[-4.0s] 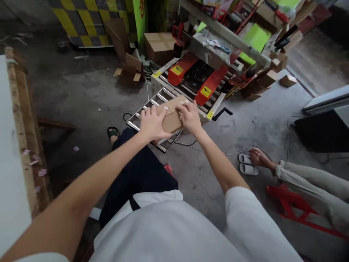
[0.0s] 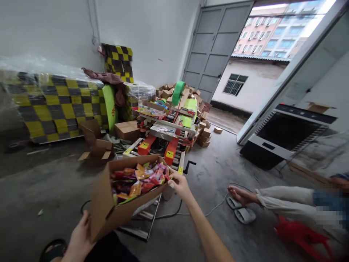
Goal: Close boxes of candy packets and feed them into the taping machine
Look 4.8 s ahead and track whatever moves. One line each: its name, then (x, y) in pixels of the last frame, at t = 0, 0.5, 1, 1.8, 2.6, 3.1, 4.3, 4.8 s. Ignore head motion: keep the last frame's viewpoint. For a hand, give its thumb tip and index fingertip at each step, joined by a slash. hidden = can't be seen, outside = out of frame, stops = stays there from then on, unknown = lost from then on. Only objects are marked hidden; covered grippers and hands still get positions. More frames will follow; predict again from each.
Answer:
cardboard box of candy packets: (131, 191) (146, 187) (148, 190) (136, 187) (136, 188) (136, 189) (136, 192) (143, 190)
right hand: (166, 181)/(166, 182) (178, 179)/(177, 186) (185, 183)/(187, 191) (168, 190)/(171, 180) (149, 203)/(147, 192) (152, 204)/(149, 194) (138, 205)/(136, 189) (140, 198)/(135, 190)

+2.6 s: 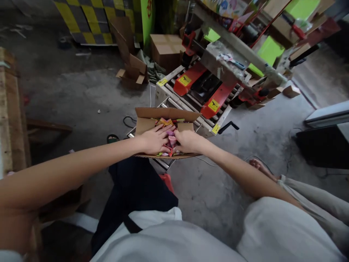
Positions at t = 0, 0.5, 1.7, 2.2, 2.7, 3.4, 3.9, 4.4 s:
cardboard box of candy packets: (166, 134) (166, 134) (165, 136) (172, 138) (170, 127) (177, 129) (174, 131) (181, 136)
left hand: (170, 151)/(173, 139) (172, 136)/(176, 134) (172, 148)/(173, 136) (160, 155)/(165, 125) (178, 145)/(170, 119) (167, 149)/(168, 131) (158, 126)/(158, 121) (165, 129)/(169, 138)
right hand: (174, 149)/(174, 139) (179, 155)/(177, 142) (165, 150)/(165, 133) (168, 144)/(164, 133) (181, 125)/(185, 114) (163, 148)/(171, 127) (163, 157)/(171, 132) (176, 163)/(189, 141)

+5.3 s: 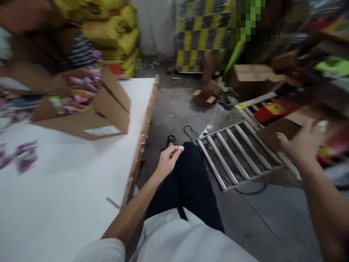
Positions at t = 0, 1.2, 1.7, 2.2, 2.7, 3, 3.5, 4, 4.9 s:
cardboard box of candy packets: (83, 108) (82, 161) (248, 146) (271, 163) (265, 158) (268, 153) (253, 150) stops
right hand: (265, 130)/(289, 117) (144, 150)/(136, 156) unknown

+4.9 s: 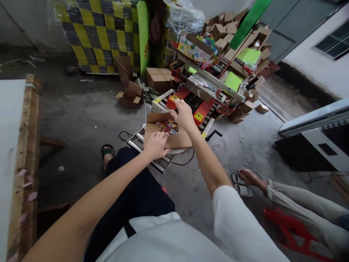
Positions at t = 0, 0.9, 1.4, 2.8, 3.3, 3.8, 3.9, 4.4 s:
cardboard box of candy packets: (168, 132) (171, 136) (179, 122) hidden hidden hidden hidden hidden
cardboard box of candy packets: hidden hidden hidden hidden (143, 128) (178, 132) (182, 132) (179, 134)
left hand: (171, 150)/(168, 137) (170, 132)/(166, 124) (165, 137)/(162, 130) unknown
right hand: (170, 113)/(171, 107) (178, 134)/(175, 125) (173, 137)/(174, 122) (31, 212)/(9, 235) (170, 137)/(163, 142) (196, 134)/(191, 134) (197, 135)/(193, 133) (191, 138)/(193, 141)

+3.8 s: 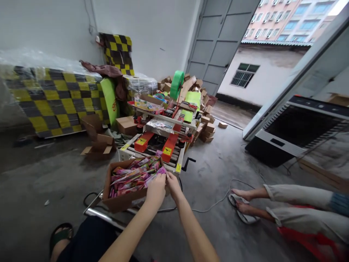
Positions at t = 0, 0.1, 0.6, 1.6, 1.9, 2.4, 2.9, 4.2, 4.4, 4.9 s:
cardboard box of candy packets: (135, 183) (137, 183) (138, 183) (141, 177) (140, 177) (139, 177) (141, 176) (140, 178) (139, 180) (135, 181)
left hand: (162, 184)/(167, 180) (159, 187)/(165, 182) (122, 196)/(117, 190) (131, 184)/(136, 172) (145, 186)/(143, 174) (149, 186)/(142, 179) (145, 185)/(137, 175) (138, 175)/(143, 169) (137, 178)/(140, 166) (136, 173)/(141, 170)
right hand: (164, 173)/(162, 173) (165, 173)/(163, 172) (158, 181)/(162, 182) (145, 174)/(146, 173) (146, 173)/(145, 175) (141, 166)/(139, 166) (144, 173)/(137, 175) (145, 170)/(144, 171) (143, 171)/(143, 174) (146, 165)/(147, 158)

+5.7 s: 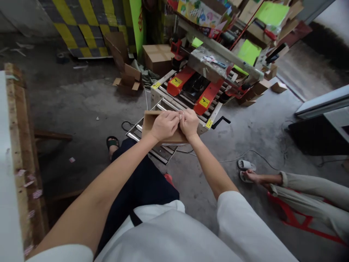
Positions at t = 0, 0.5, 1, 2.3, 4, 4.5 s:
cardboard box of candy packets: (168, 127) (168, 128) (171, 137) (187, 96) hidden hidden
cardboard box of candy packets: hidden hidden hidden hidden (139, 115) (167, 134)
left hand: (177, 121)/(178, 121) (168, 129)/(170, 113) (166, 130)/(161, 123) (127, 148)/(125, 138) unknown
right hand: (179, 111)/(178, 118) (175, 112)/(175, 116) (170, 135)/(170, 122) (175, 100)/(187, 88) (179, 128)/(166, 132) (191, 130)/(189, 130)

